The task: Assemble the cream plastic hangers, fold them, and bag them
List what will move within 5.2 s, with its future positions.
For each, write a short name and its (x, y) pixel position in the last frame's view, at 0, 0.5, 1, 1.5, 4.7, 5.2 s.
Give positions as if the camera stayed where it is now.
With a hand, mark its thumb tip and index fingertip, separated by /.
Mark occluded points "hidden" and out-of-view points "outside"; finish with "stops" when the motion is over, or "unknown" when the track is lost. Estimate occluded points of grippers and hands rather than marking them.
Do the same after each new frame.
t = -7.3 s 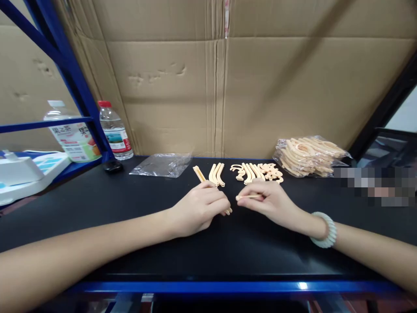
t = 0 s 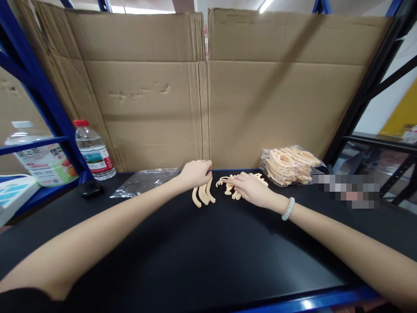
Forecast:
cream plastic hanger arm: (194, 196) (196, 195) (198, 194) (196, 185) stops
left hand: (209, 171)/(210, 171) (202, 208)/(201, 197) (207, 209)/(209, 192) (214, 212)/(213, 190) unknown
right hand: (235, 188)/(224, 184) (226, 192)/(223, 193) (235, 191)/(229, 182) (255, 194)/(247, 182) unknown

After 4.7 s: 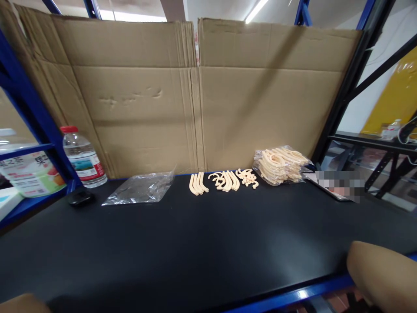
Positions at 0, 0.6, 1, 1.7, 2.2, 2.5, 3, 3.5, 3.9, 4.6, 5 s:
cream plastic hanger arm: (192, 185) (192, 185) (192, 185) (192, 185) (190, 185) (195, 186) (207, 195) (194, 205) (198, 208) (202, 218) (200, 220)
cream plastic hanger hook: (215, 174) (215, 174) (215, 174) (215, 175) (223, 163) (225, 172) (217, 190) (226, 195) (223, 201) stops

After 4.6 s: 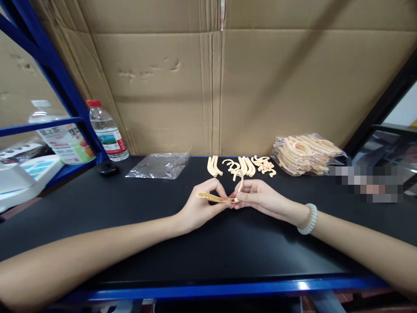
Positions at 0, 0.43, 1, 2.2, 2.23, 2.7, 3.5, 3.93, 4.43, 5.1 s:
cream plastic hanger arm: (215, 198) (212, 199) (209, 191) (208, 177) (208, 177) (206, 177) (207, 178) (206, 177) (208, 178) (212, 183)
cream plastic hanger hook: (241, 182) (240, 182) (244, 181) (228, 171) (228, 170) (226, 170) (227, 171) (227, 170) (227, 173) (236, 177)
cream plastic hanger arm: (251, 166) (251, 166) (251, 166) (251, 166) (251, 166) (251, 166) (252, 167) (251, 169) (249, 167) (250, 179)
left hand: (235, 203)/(225, 202) (234, 202)/(224, 202) (236, 201)/(221, 198) (232, 189)/(229, 186) (233, 189)/(229, 186) (233, 191)/(227, 188) (233, 190)/(227, 188) (233, 191)/(226, 188) (234, 195)/(226, 189) (237, 201)/(233, 198)

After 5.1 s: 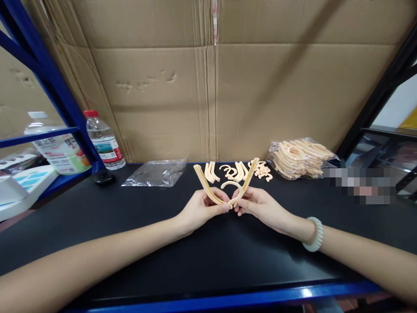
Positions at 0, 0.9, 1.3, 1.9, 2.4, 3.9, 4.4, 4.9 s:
cream plastic hanger hook: (233, 183) (223, 193) (221, 193) (229, 180) stops
cream plastic hanger arm: (246, 185) (247, 187) (245, 189) (245, 184) (246, 191) stops
left hand: (234, 208)/(230, 205) (234, 213)/(228, 209) (233, 212)/(227, 208) (235, 202)/(223, 199) (211, 186)/(206, 183) (205, 194)/(205, 194) (199, 182)/(200, 181) (198, 183)/(199, 181)
right hand: (234, 202)/(233, 201) (234, 204)/(232, 204) (232, 207)/(230, 207) (230, 203)/(232, 199) (256, 190)/(257, 187) (259, 193)/(262, 192) (257, 192)/(254, 188) (261, 191)/(259, 191)

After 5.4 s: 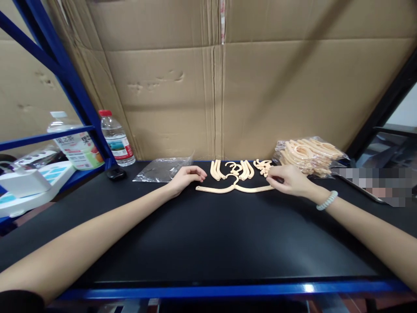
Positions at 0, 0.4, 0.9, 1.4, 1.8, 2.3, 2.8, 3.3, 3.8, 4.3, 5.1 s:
cream plastic hanger arm: (212, 170) (212, 170) (212, 170) (212, 170) (212, 170) (212, 170) (212, 170) (212, 170) (214, 169) (214, 157) (213, 185)
cream plastic hanger hook: (231, 163) (231, 163) (231, 163) (231, 163) (231, 163) (230, 162) (231, 163) (238, 152) (239, 154) (237, 154) (246, 180)
left hand: (202, 179)/(205, 176) (202, 180)/(206, 177) (202, 180)/(206, 178) (202, 180)/(206, 178) (205, 178)/(208, 177) (213, 178)/(217, 175) (214, 177)/(216, 178) (213, 177)/(216, 180) (211, 176)/(216, 179) (219, 166)/(218, 166) (233, 194)/(226, 190)
right hand: (269, 179)/(276, 184) (268, 179)/(278, 185) (268, 178)/(277, 184) (269, 174)/(277, 182) (266, 173)/(273, 180) (237, 168)/(235, 169) (236, 174)/(235, 174) (244, 145)/(242, 147) (236, 148)/(234, 152) (239, 139)/(237, 142) (242, 186)/(242, 183)

